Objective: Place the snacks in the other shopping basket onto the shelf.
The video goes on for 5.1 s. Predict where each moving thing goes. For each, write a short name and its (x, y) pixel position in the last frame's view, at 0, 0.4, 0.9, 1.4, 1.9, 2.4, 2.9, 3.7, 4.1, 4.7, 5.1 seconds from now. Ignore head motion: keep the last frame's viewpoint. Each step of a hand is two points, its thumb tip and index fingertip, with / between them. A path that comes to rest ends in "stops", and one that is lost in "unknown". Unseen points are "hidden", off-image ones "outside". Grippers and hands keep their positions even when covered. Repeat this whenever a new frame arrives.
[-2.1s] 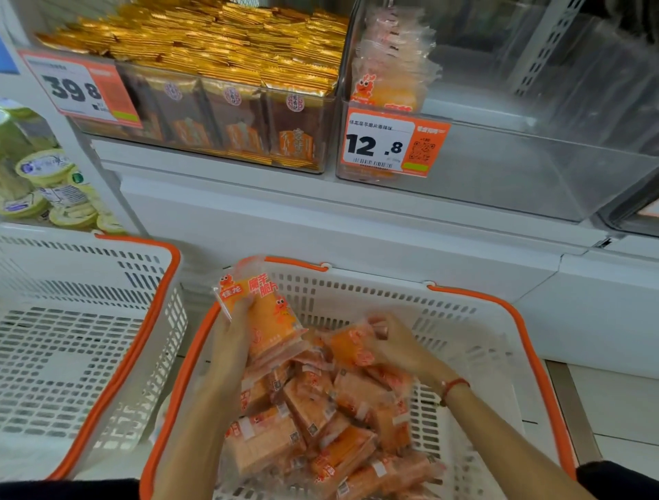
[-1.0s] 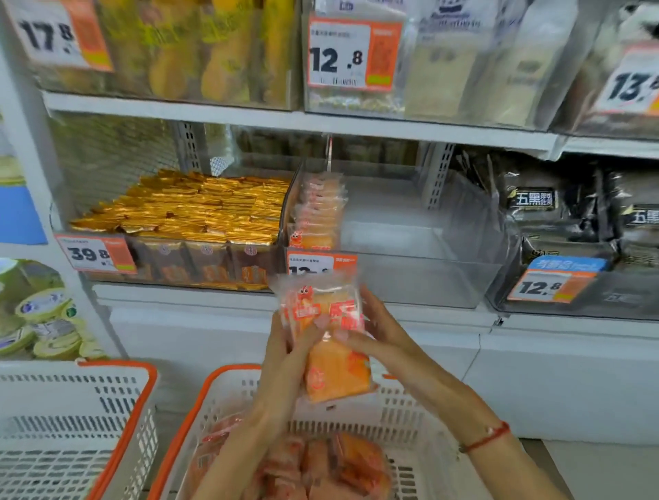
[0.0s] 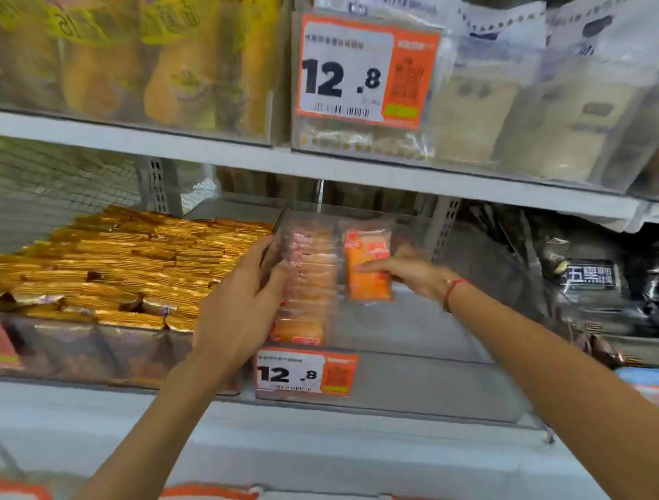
bunch of orange snack packets: (368, 264) (360, 269) (354, 268) (358, 268) (360, 280) (361, 276) stops
left hand: (286, 256)/(278, 226) (282, 250)/(280, 234) (292, 248)/(283, 234) (283, 257)/(275, 233) (277, 277)/(269, 250) (269, 267)/(271, 244) (264, 278)/(264, 242) (268, 274)/(264, 238) (237, 469)/(248, 448) outside outside
right hand: (355, 273)/(363, 259) (349, 278)/(356, 259) (349, 269)/(346, 260) (353, 273)/(356, 262) (394, 308)/(388, 275) (352, 288)/(363, 278) (342, 289)/(357, 262) (375, 277)/(398, 243) outside outside outside

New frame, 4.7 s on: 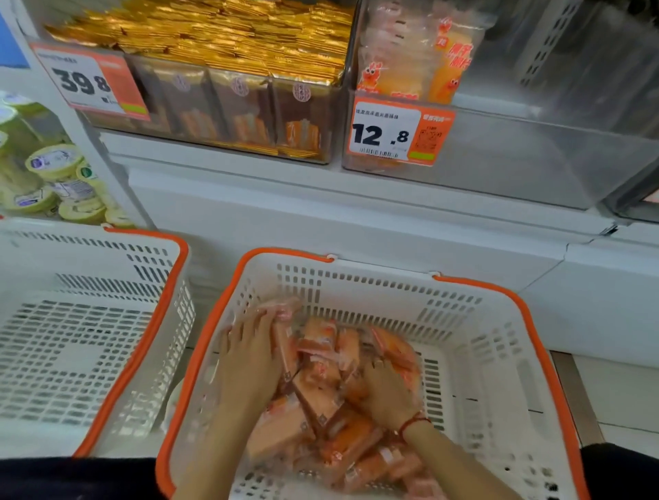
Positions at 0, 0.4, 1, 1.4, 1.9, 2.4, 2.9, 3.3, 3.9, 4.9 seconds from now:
bunch of orange snack packets: hidden hidden hidden (396, 378) (410, 316) (437, 304) (386, 319) (331, 320) (324, 324) (363, 320)
left hand: (276, 337)/(274, 310) (393, 380)/(377, 304) (332, 342)/(336, 328) (366, 375)/(368, 350) (367, 315)/(377, 319) (348, 299)/(376, 300) (369, 295)/(393, 299) (323, 302)/(337, 304) (314, 313)/(326, 314) (336, 296)/(376, 304)
right hand: (341, 390)/(355, 365) (378, 324)/(374, 326) (398, 397)/(406, 357) (402, 403)/(421, 404) (420, 292)/(405, 286) (445, 277)/(418, 270) (387, 295)/(409, 257) (403, 319)/(404, 308) (371, 390)/(389, 358) (371, 313)/(397, 255)

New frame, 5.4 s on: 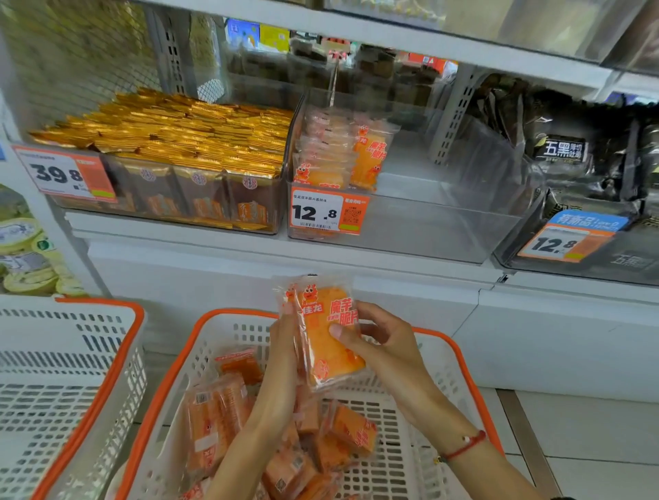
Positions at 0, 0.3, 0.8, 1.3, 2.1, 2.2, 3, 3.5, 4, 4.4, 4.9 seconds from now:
bunch of orange snack packets: (326, 334) (365, 257) (436, 118) (372, 170) (369, 172) (367, 173) (373, 169) stops
bunch of orange snack packets: hidden hidden hidden hidden hidden hidden hidden hidden hidden (284, 380) (281, 352)
right hand: (333, 329)/(337, 301) (362, 265)/(357, 221) (436, 136)/(416, 138) (363, 178)/(383, 158) (371, 178)/(375, 111) (362, 176)/(368, 114) (372, 166)/(366, 112) (351, 255)/(332, 249) (290, 419)/(279, 378) (291, 375)/(278, 358) (312, 346)/(302, 350)

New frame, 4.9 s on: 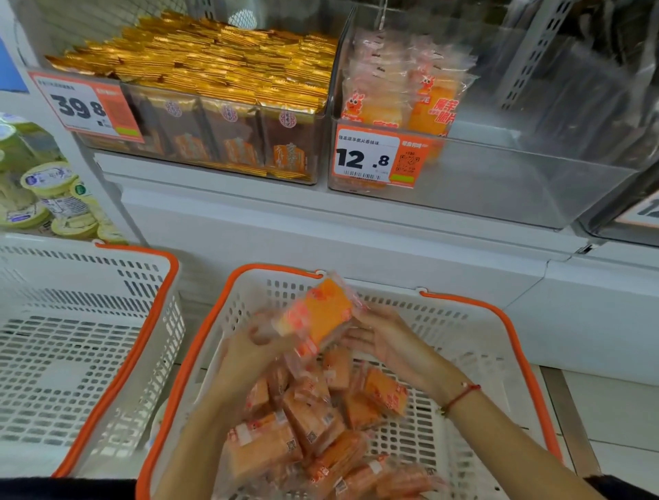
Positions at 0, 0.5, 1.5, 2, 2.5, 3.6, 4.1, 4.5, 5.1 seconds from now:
bunch of orange snack packets: (316, 314) (260, 295) (354, 282) (452, 193) (355, 273) (435, 129) (440, 134) stops
left hand: (313, 332)/(289, 307) (266, 300)/(235, 286) (357, 262)/(363, 232) (434, 168)/(438, 159) (343, 243)/(334, 230) (410, 111)/(423, 69) (418, 92)/(414, 38) (261, 357)/(257, 323) (276, 376)/(270, 348)
right hand: (350, 311)/(338, 314) (284, 389)/(311, 367) (456, 342)/(416, 310) (466, 132)/(500, 82) (370, 262)/(359, 251) (432, 135)/(440, 90) (465, 122)/(491, 70) (352, 359)/(337, 347) (338, 394)/(339, 389)

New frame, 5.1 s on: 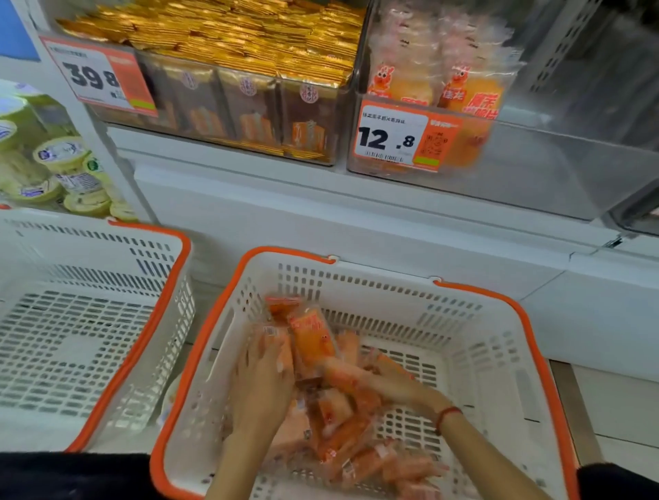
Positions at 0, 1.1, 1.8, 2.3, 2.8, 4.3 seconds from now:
bunch of orange snack packets: (309, 338) (307, 346) (324, 376) (263, 317) (284, 322) (570, 54)
left hand: (288, 358)/(282, 330) (304, 334)/(302, 330) (311, 317)/(337, 335) (257, 303)/(258, 298) (266, 302)/(273, 306) (513, 2)/(484, 18)
right hand: (348, 378)/(349, 374) (378, 384)/(393, 391) (350, 380)/(322, 365) (353, 325)/(349, 329) (349, 346)/(352, 340) (567, 81)/(595, 42)

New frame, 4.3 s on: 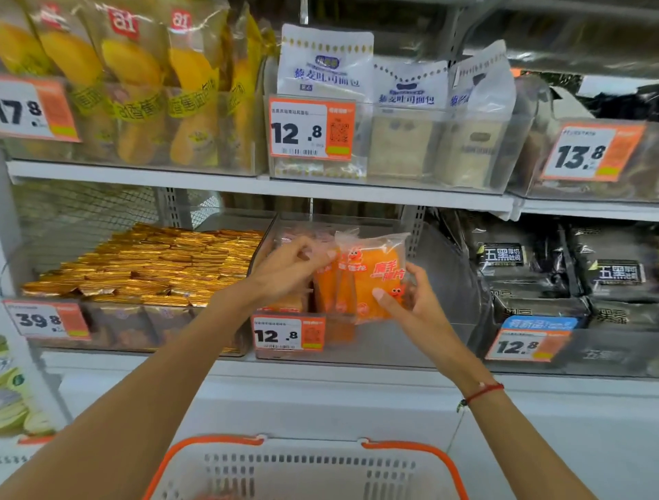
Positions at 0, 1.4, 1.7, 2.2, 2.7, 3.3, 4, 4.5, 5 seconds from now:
bunch of orange snack packets: (373, 276) (433, 267) (396, 270) (405, 265) (383, 246) (372, 258) stops
left hand: (333, 253)/(326, 254) (372, 256)/(358, 227) (394, 256)/(380, 240) (350, 261)/(341, 239) (333, 281)/(336, 279) (332, 282)/(331, 275) (333, 282)/(334, 277) (334, 282)/(334, 278) (342, 277)/(334, 269)
right hand: (374, 293)/(387, 266) (434, 280)/(422, 263) (385, 287)/(379, 263) (398, 263)/(395, 256) (380, 249)/(379, 244) (368, 262)/(380, 249) (368, 262)/(381, 232) (370, 265)/(392, 230) (394, 276)/(398, 246)

